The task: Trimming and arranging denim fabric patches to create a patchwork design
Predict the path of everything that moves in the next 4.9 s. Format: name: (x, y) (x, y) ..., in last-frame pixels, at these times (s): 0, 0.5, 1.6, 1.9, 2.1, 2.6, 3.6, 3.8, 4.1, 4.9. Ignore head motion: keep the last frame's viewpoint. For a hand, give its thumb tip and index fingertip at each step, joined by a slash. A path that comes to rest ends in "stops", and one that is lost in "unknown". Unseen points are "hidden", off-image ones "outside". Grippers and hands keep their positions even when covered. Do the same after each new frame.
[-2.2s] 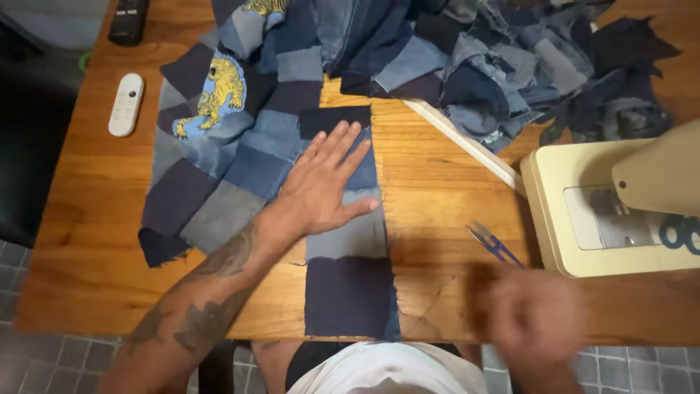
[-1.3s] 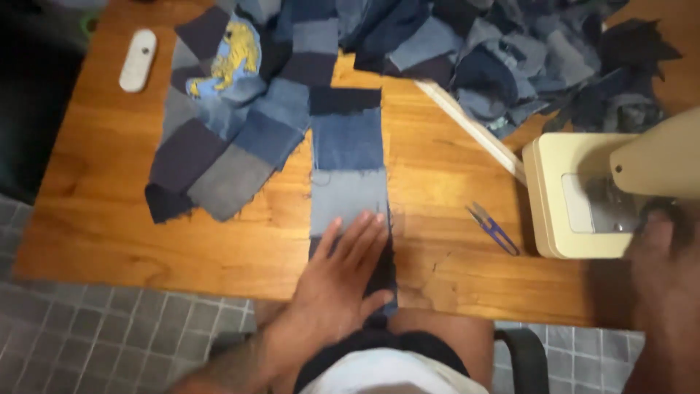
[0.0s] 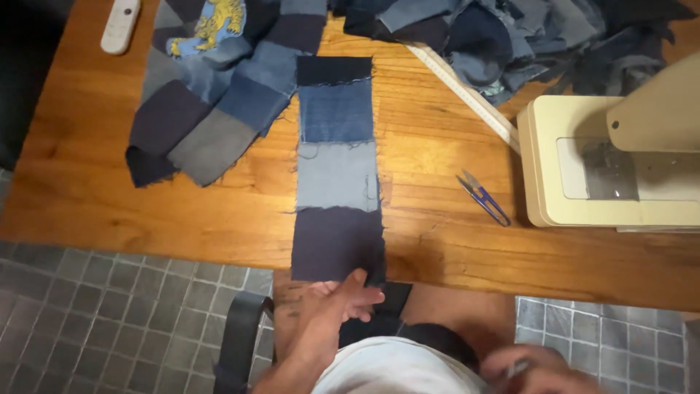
patchwork denim strip: (338, 171) (340, 174) (346, 188) stops
blue-handled scissors: (512, 372) hidden (397, 370) (391, 369) (391, 353) (392, 344) (395, 354) (397, 361) (399, 352) (399, 361)
left hand: (364, 273)/(374, 290) (371, 290)/(359, 292) (377, 293)/(378, 307) (375, 297)/(373, 307) (377, 296)/(372, 310) (377, 295)/(380, 316) (384, 294)/(376, 311) (384, 296)/(379, 310) (384, 296)/(380, 308) (386, 296)/(378, 304)
right hand: (519, 386)/(490, 369) outside outside/(384, 372) outside/(379, 367) (380, 376)/(378, 353) (388, 371)/(382, 340) (387, 382)/(386, 347) outside/(384, 353) (393, 385)/(389, 350) (391, 388)/(385, 356)

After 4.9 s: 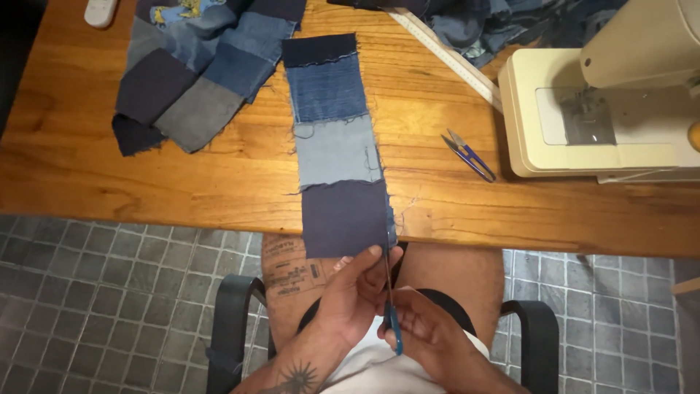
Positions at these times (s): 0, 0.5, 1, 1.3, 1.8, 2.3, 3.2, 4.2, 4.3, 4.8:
patchwork denim strip: (336, 147) (337, 148) (337, 149) (337, 148) (338, 149) (338, 150) (340, 151) (342, 155) (342, 155) (342, 162)
blue-handled scissors: (390, 301) (394, 293) (392, 284) (392, 288) (393, 290) (394, 281) (395, 275) (397, 271) (398, 273) (394, 288)
left hand: (378, 250)/(371, 258) (379, 252)/(370, 263) (376, 250)/(383, 240) (377, 247)/(375, 238) (382, 251)/(379, 254) (383, 252)/(388, 246) (385, 256)/(394, 262) (387, 263)/(390, 259) (384, 266)/(392, 263) (379, 252)/(388, 269)
right hand: (384, 334)/(378, 306) (384, 327)/(381, 297) (385, 319)/(382, 292) (386, 323)/(382, 296) (386, 326)/(384, 295) (386, 315)/(383, 298) (389, 311)/(388, 287) (391, 306)/(385, 276) (394, 309)/(388, 280) (393, 323)/(387, 299)

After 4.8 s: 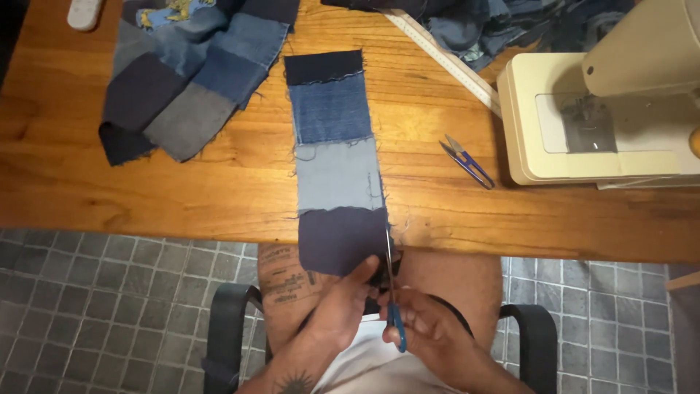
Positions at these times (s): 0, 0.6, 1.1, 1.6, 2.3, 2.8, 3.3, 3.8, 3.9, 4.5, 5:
patchwork denim strip: (336, 167) (343, 169) (342, 172) (343, 176) (354, 175) (351, 174) (349, 172) (350, 173) (352, 174) (349, 176) (346, 176)
blue-handled scissors: (392, 295) (390, 290) (389, 287) (388, 289) (388, 286) (387, 282) (387, 279) (390, 274) (390, 272) stops
left hand: (376, 260)/(385, 277) (373, 264)/(379, 254) (373, 268)/(378, 251) (372, 268)/(384, 256) (373, 268)/(388, 260) (371, 268)/(376, 261) (369, 266)/(372, 261) (368, 268)/(367, 249) (369, 270)/(365, 246) (366, 272)/(368, 261) (365, 275)/(364, 258)
right hand: (390, 332)/(385, 307) (383, 328)/(378, 301) (382, 322)/(376, 299) (380, 324)/(377, 302) (380, 323)/(378, 305) (385, 317)/(375, 294) (381, 312)/(373, 290) (381, 309)/(374, 284) (382, 309)/(374, 283) (383, 302)/(380, 278) (385, 305)/(381, 281)

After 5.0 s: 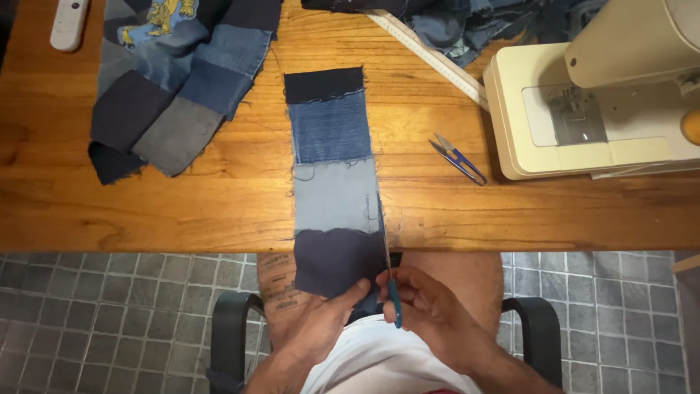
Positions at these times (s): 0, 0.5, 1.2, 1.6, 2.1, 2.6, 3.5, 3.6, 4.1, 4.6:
patchwork denim strip: (335, 186) (354, 161) (354, 161) (363, 153) (346, 131) (328, 133) (303, 144) (303, 144) (316, 152) (316, 154)
blue-handled scissors: (390, 274) (407, 264) (470, 270) (423, 290) (410, 298) (413, 304) (383, 87) (329, 22) outside outside
thin blue denim offcut: hidden hidden (456, 125) (443, 94) stops
left hand: (363, 280)/(362, 262) (391, 298)/(393, 322) (424, 141)/(441, 84) (372, 217)/(380, 163) (364, 177)/(363, 138) (383, 238)/(374, 228) (311, 262)/(295, 271) (314, 260)/(309, 257) (327, 255)/(335, 279) (323, 264)/(325, 285)
right hand: (384, 310)/(379, 285) (412, 297)/(397, 282) (462, 308)/(461, 267) (421, 333)/(451, 327) (410, 333)/(400, 299) (407, 329)/(400, 292) (361, 142)/(352, 101) (309, 56)/(304, 27) outside/(281, 9) (302, 5)/(294, 8)

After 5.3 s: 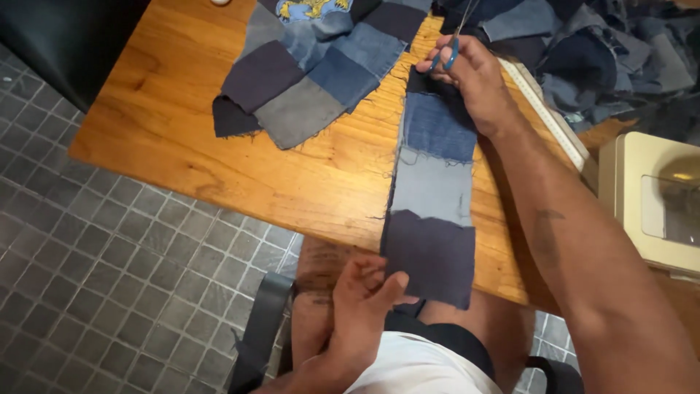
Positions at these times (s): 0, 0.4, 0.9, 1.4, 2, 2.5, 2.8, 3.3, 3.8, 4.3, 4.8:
patchwork denim strip: (433, 184) (434, 186) (430, 182) (422, 185) (415, 186) (419, 187) (433, 187) (457, 182) (440, 234) (448, 206) (439, 203)
blue-handled scissors: (455, 37) (455, 38) (455, 41) (487, 37) (447, 61) (489, 155) (502, 198) (474, 231) (478, 280) (476, 322) (460, 326)
left hand: (403, 277)/(388, 271) (396, 278)/(395, 285) (378, 268)/(375, 272) (363, 270)/(366, 263) (355, 262)/(353, 263) (373, 271)/(372, 269) (372, 245)/(360, 249) (370, 184)/(407, 184) (479, 110)/(486, 118) (481, 213)/(492, 165) (493, 212)/(494, 124)
right hand: (443, 51)/(438, 43) (442, 54)/(437, 45) (440, 57)/(440, 44) (476, 65)/(486, 40) (444, 86)/(452, 82) (501, 184)/(469, 172) (489, 247)/(472, 197) (443, 226)/(458, 221) (438, 276)/(448, 260) (453, 318)/(452, 314) (474, 356)/(436, 328)

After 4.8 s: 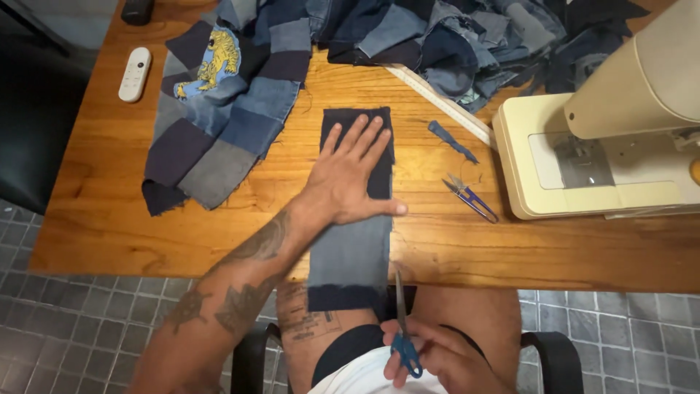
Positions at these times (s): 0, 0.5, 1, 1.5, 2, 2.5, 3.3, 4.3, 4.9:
patchwork denim strip: (352, 219) (353, 210) (352, 203) (351, 201) (352, 200) (354, 198) (355, 203) (356, 183) (351, 185)
blue-handled scissors: (402, 328) (433, 323) (463, 268) (447, 284) (427, 284) (430, 267) (428, 275) (476, 253) (429, 101)
left hand: (407, 211)/(389, 131) (367, 191)/(341, 144) (333, 221)/(320, 184) (372, 212)/(381, 173) (378, 223)/(386, 186) (395, 215)/(392, 166) (349, 126)/(337, 116) (360, 100)/(358, 90) (373, 181)/(336, 117)
right hand: (416, 355)/(384, 337) (442, 364)/(426, 327) (469, 308)/(457, 266) (453, 320)/(449, 279) (438, 313)/(429, 280) (436, 309)/(435, 268) (438, 306)/(429, 277) (460, 241)/(460, 253) (448, 110)/(462, 114)

